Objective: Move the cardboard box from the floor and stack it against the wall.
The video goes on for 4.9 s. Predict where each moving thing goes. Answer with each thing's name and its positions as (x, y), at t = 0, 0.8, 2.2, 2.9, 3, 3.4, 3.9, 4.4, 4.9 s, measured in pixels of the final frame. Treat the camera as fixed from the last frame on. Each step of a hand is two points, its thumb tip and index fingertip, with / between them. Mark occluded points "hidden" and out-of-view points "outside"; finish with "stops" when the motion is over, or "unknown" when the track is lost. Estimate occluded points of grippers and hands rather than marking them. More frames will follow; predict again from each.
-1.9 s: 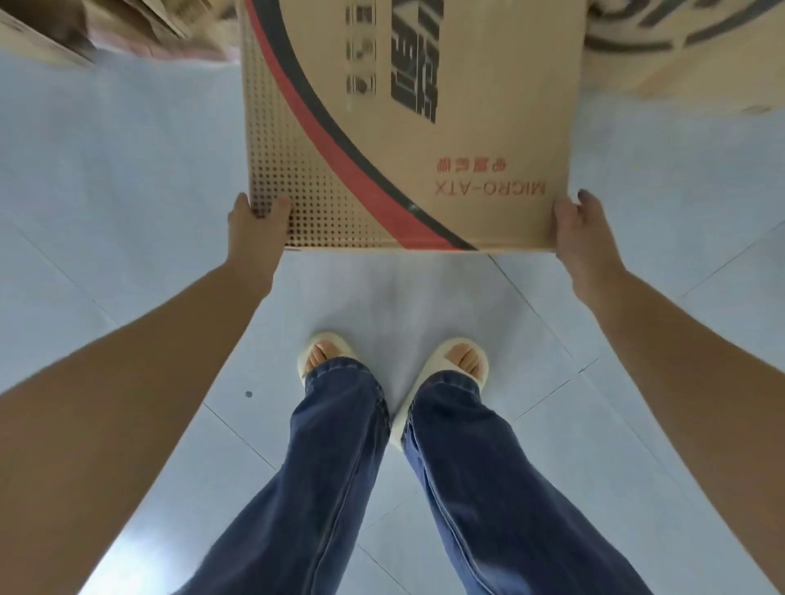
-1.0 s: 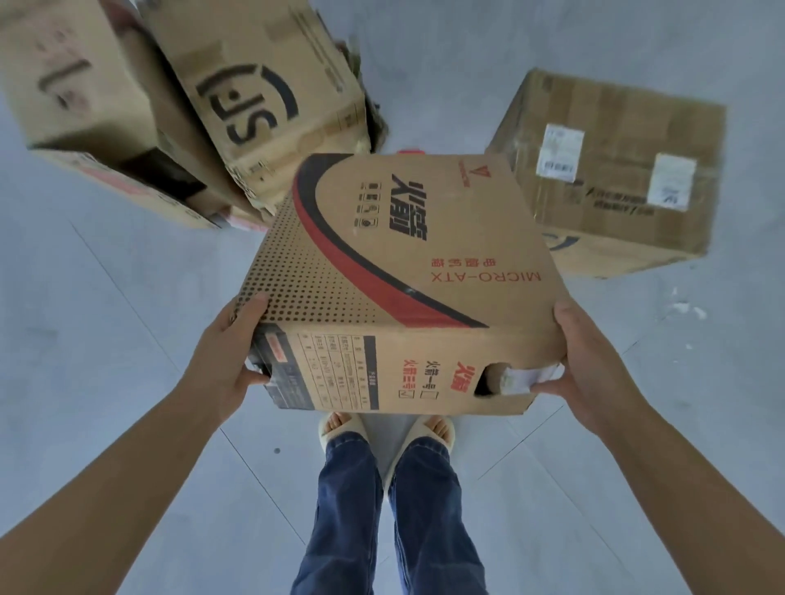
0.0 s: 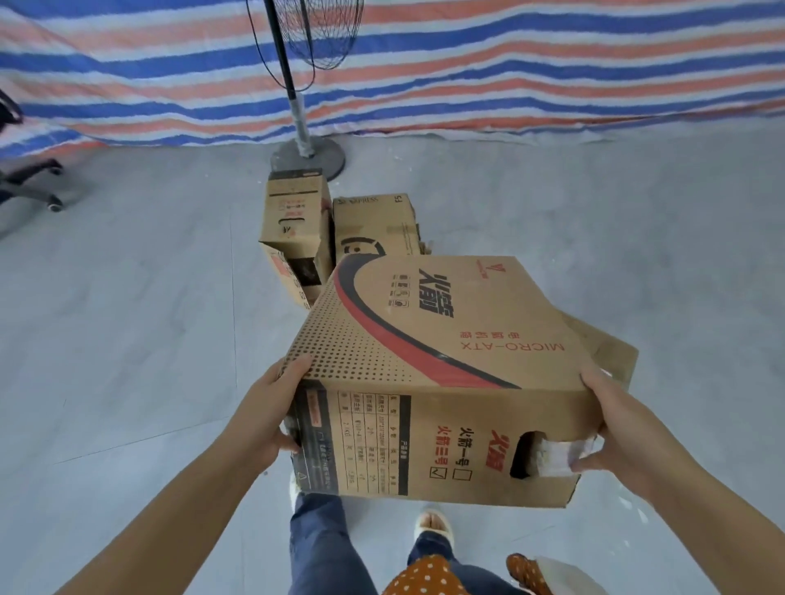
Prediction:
Micro-ATX cardboard box with white tape: (435, 374) outside outside hidden hidden hidden outside hidden hidden
left hand: (306, 354)/(317, 356) outside unknown
right hand: (582, 368)/(567, 362) (420, 513)/(400, 511) outside outside outside outside outside outside outside

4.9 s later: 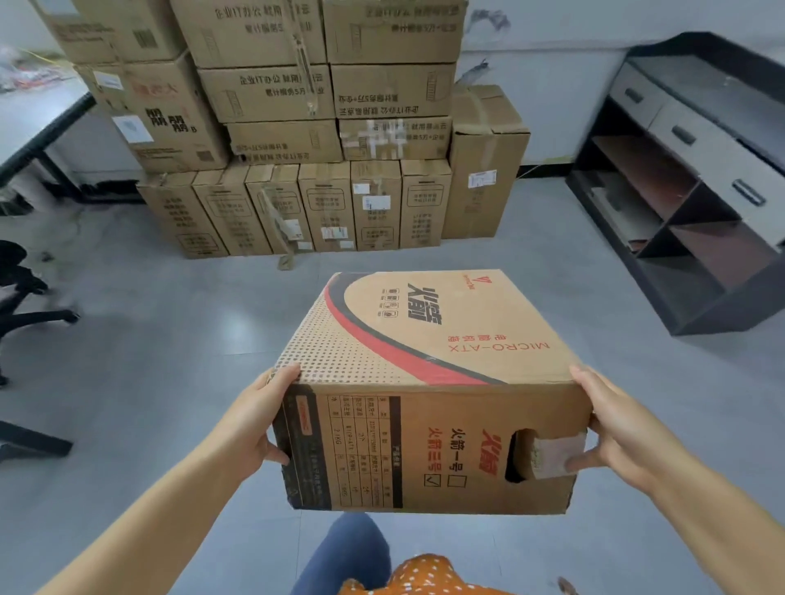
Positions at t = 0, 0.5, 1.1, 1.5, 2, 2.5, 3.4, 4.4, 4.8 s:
Micro-ATX cardboard box with white tape: (427, 386) (421, 175) outside outside outside outside outside outside hidden
left hand: (292, 362)/(303, 366) (327, 158)/(334, 162) outside outside outside outside outside (358, 35)/(366, 32) (367, 85)/(375, 82)
right hand: (576, 364)/(549, 358) (519, 147)/(503, 145) outside outside outside outside outside (392, 36)/(421, 71) (336, 85)/(370, 135)

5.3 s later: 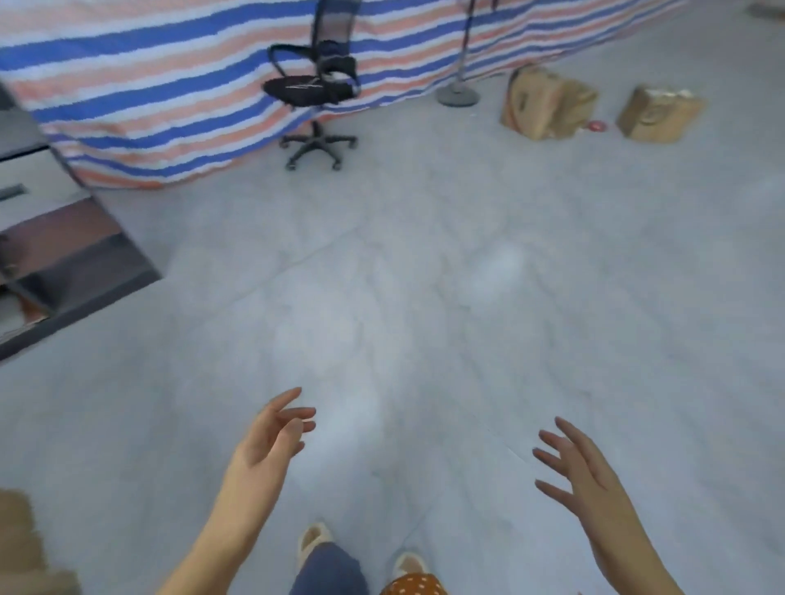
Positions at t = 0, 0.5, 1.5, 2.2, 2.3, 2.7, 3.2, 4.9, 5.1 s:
left hand: (306, 418)/(309, 393) (412, 284)/(428, 282) (598, 134)/(607, 132) (622, 58)/(626, 57) (622, 54)/(627, 52) (627, 42)/(630, 41) (619, 29)/(617, 33) (558, 72)/(554, 76) (558, 73)/(553, 78)
right hand: (575, 458)/(547, 416) (628, 349)/(621, 352) (747, 180)/(738, 178) (723, 93)/(719, 92) (717, 89)/(712, 88) (714, 66)/(708, 67) (694, 40)/(688, 41) (573, 77)/(571, 80) (569, 82)/(567, 82)

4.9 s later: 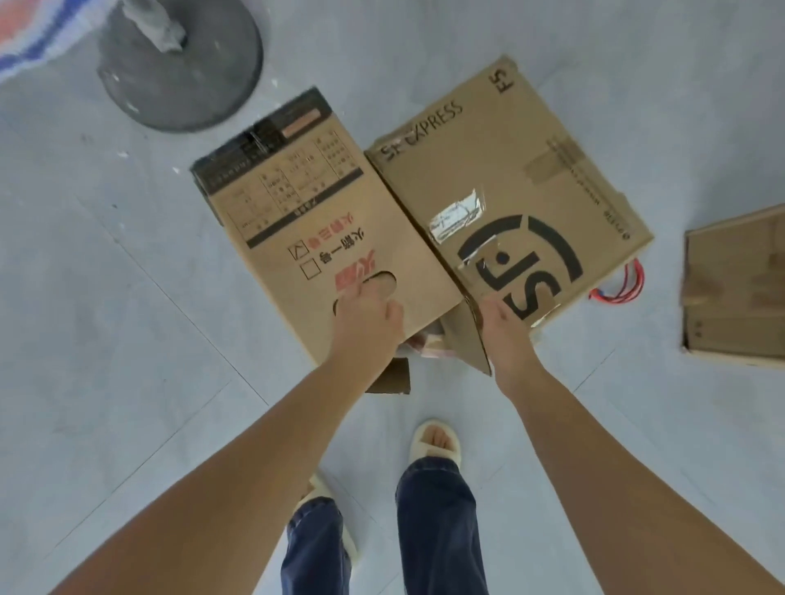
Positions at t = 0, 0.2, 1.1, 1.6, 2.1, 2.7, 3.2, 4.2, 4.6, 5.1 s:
Micro-ATX cardboard box with open flaps: (325, 233) (322, 233) (243, 311) (245, 330) (176, 428) hidden hidden hidden hidden hidden
left hand: (390, 303)/(384, 282) (395, 291)/(384, 281) (210, 386)/(171, 398) (170, 434)/(178, 437) outside unknown
right hand: (486, 306)/(473, 322) (463, 313)/(449, 322) (360, 344)/(349, 345) (359, 312)/(362, 318) (266, 346)/(266, 343) unknown

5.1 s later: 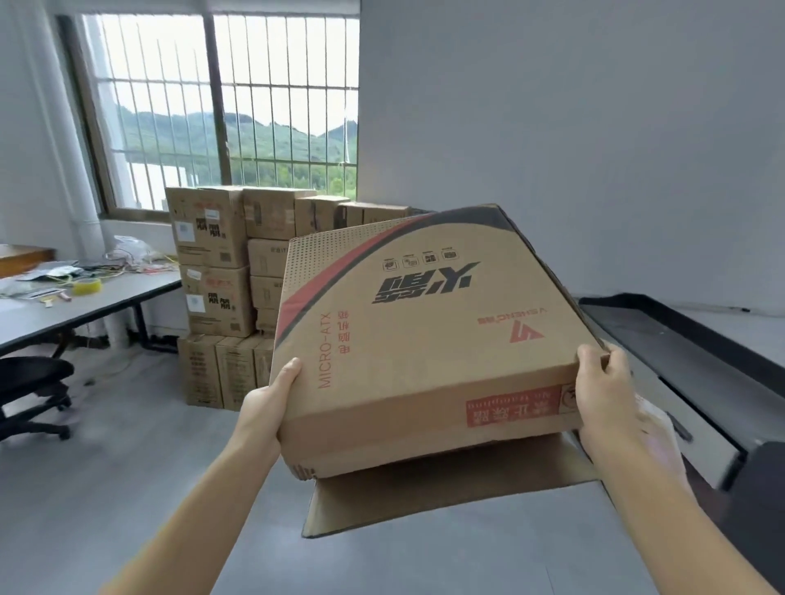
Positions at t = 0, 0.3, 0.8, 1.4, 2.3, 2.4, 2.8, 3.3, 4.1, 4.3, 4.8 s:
Micro-ATX cardboard box with open flaps: (423, 347) (412, 254) (381, 195) (376, 186) (370, 182) (368, 184) (370, 185) (373, 185) (367, 181) stops
left hand: (302, 357)/(311, 378) (330, 261)/(337, 275) (329, 202)/(335, 209) (343, 191)/(347, 198) (378, 180)/(381, 175) (359, 177)/(363, 170) (334, 177)/(339, 179) (338, 182)/(338, 179) (335, 193)/(334, 185) (327, 215)/(329, 205) (335, 271)/(341, 267)
right hand: (591, 346)/(594, 341) (516, 246)/(515, 246) (447, 186)/(448, 184) (425, 169)/(428, 171) (391, 167)/(395, 163) (388, 168)/(393, 161) (400, 169)/(398, 167) (406, 174)/(405, 171) (383, 195)/(389, 187) (375, 217)/(383, 214) (367, 277)/(384, 289)

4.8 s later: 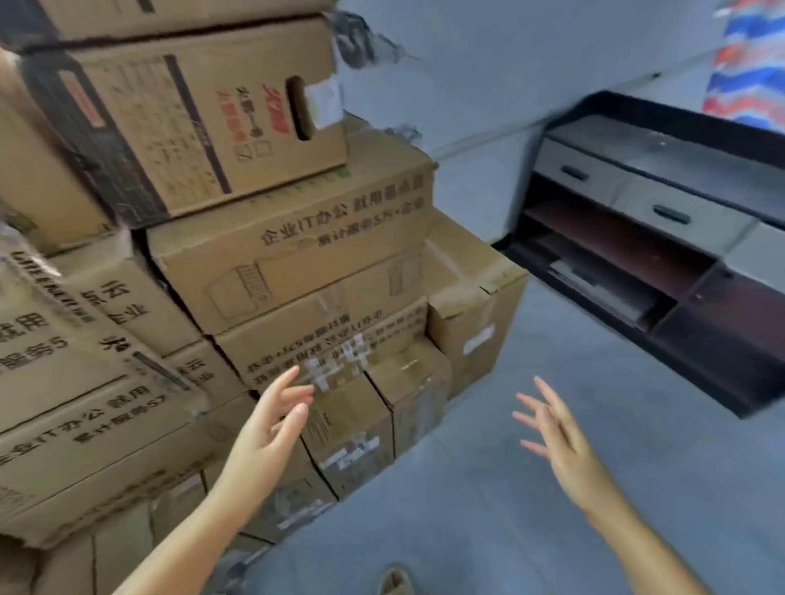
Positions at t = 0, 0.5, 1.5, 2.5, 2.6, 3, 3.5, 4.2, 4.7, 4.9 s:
left hand: (306, 399)/(306, 363) outside unknown
right hand: (551, 416)/(534, 373) outside unknown

